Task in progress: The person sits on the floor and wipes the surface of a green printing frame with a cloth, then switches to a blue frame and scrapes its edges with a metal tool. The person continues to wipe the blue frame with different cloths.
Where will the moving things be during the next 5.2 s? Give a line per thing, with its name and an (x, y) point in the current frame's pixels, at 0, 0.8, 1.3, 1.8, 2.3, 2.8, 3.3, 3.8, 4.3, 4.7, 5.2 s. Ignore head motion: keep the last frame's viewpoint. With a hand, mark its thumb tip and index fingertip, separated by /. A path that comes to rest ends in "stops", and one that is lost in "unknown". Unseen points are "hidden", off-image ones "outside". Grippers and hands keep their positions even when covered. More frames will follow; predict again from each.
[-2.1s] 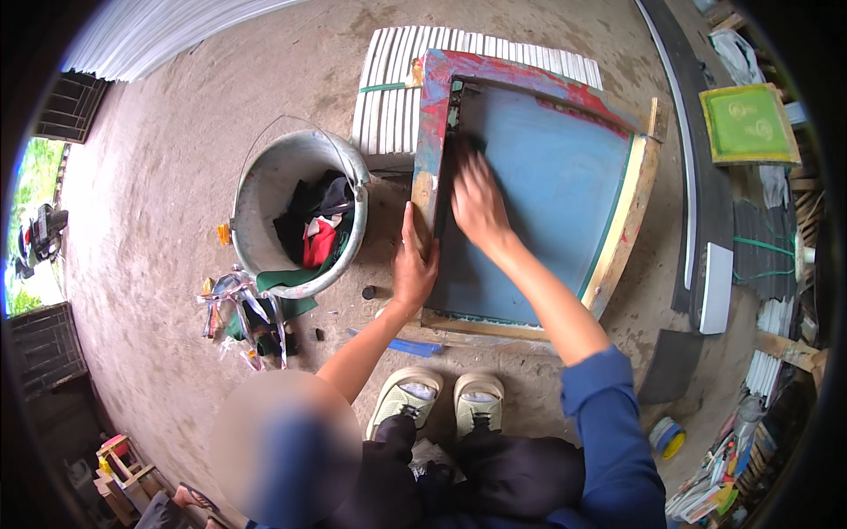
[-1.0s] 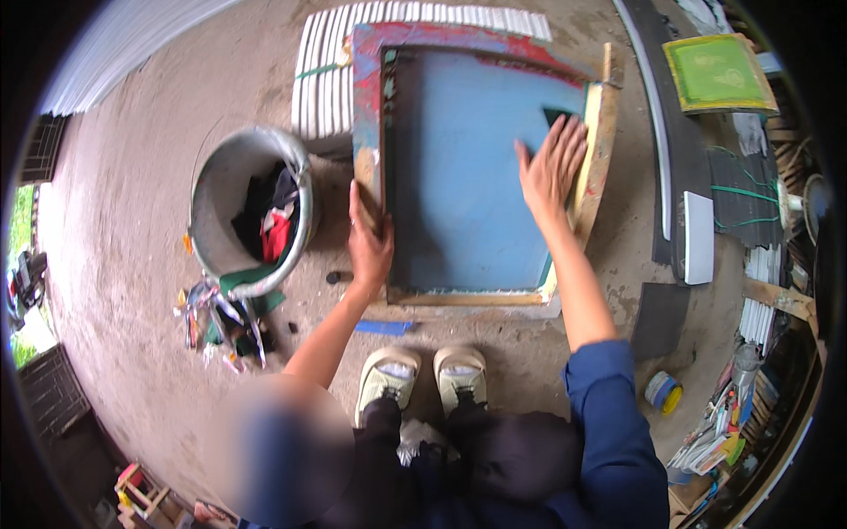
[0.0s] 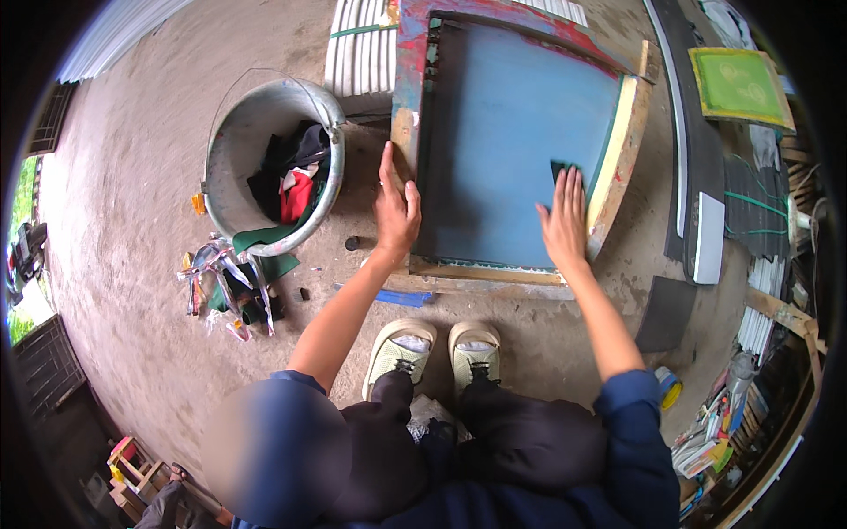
small dark green wiping cloth: (564, 173) (531, 227) (466, 198) (495, 189) (493, 202) (424, 218) (239, 297) (239, 287) stops
red cloth: (296, 193) (296, 193) (296, 193) (296, 193) (296, 193) (296, 193) (296, 193) (296, 193) (296, 193) (321, 190) (280, 214)
left hand: (414, 182)/(390, 145) (400, 180)/(376, 144) (402, 185)/(379, 148) (402, 184)/(377, 148) (411, 191)/(395, 157) (404, 243)/(400, 228) (256, 315)/(221, 305) (301, 247)/(270, 220) (305, 206)/(298, 206) (328, 196)/(316, 194) (292, 189)/(275, 184)
right hand: (536, 206)/(555, 177) (482, 229)/(526, 211) (476, 217)/(453, 197) (499, 214)/(488, 183) (497, 223)/(499, 184) (433, 250)/(443, 139) (366, 250)/(346, 234) (428, 221)/(414, 212) (404, 198)/(393, 183) (391, 212)/(382, 196) (335, 219)/(324, 159)

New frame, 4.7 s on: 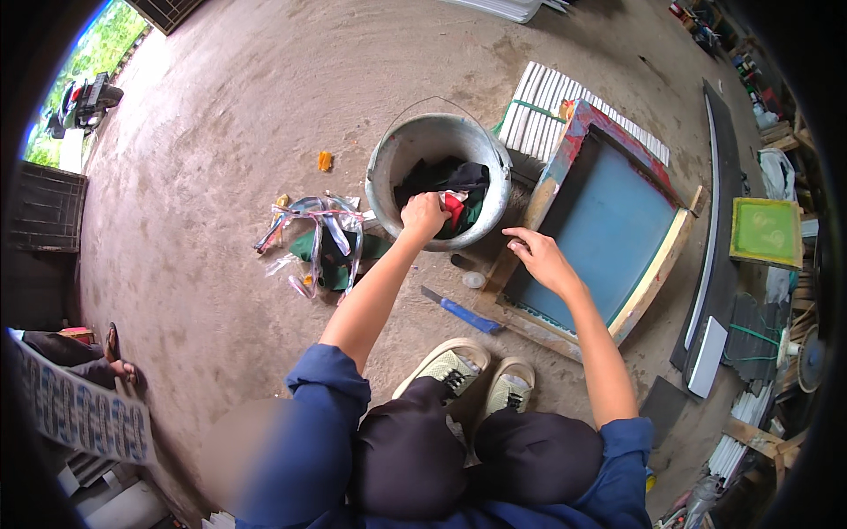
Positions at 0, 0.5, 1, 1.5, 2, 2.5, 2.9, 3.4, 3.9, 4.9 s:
red cloth: (453, 206) (476, 198) (551, 273) (553, 289) (614, 294) (603, 284) (597, 281) (593, 280) (587, 272) (624, 264)
small white plastic bottle: (472, 280) (472, 280) (482, 281) (485, 274) (590, 270) (583, 274) (580, 276) (579, 274) (542, 265) hidden
left hand: (451, 215)/(440, 208) (483, 188)/(470, 177) (485, 292)/(497, 267) (490, 284)/(495, 258) (604, 271)/(608, 258) (586, 294)/(583, 268) (581, 289)/(580, 268) (576, 285)/(577, 270) (549, 282)/(554, 258) (510, 284)/(522, 270)
right hand: (515, 244)/(509, 231) (517, 221)/(526, 181) (556, 258)/(549, 256) (567, 273)/(554, 274) (621, 289)/(614, 277) (605, 280)/(598, 264) (601, 277)/(594, 269) (599, 277)/(591, 269) (597, 270)/(590, 264) (639, 261)/(639, 256)

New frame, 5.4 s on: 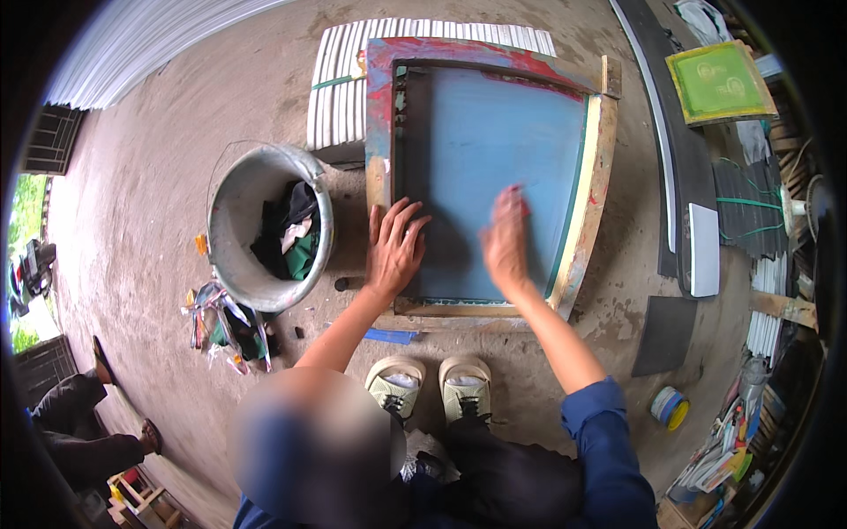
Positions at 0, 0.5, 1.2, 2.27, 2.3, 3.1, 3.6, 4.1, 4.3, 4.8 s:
red cloth: (513, 196) (458, 259) (468, 220) (560, 157) (562, 159) (571, 159) (541, 141) (518, 145) (513, 161) (482, 182)
wooden printing frame with blue mesh: (492, 180) (492, 180) (492, 180) (503, 210) (503, 211) (509, 208) stops
left hand: (416, 237)/(424, 217) (415, 239)/(425, 220) (411, 239)/(417, 218) (409, 219)/(375, 184) (412, 221)/(377, 186) (417, 230)/(406, 187) (413, 229)/(406, 186) (405, 231)/(410, 187) stops
right hand: (487, 219)/(492, 197) (477, 263)/(462, 240) (484, 230)/(478, 200) (567, 174)/(565, 158) (571, 176)/(569, 160) (537, 193)/(553, 166) (518, 179)/(530, 146) (509, 188)/(510, 156) (528, 189)/(531, 158) (507, 199)/(502, 170)

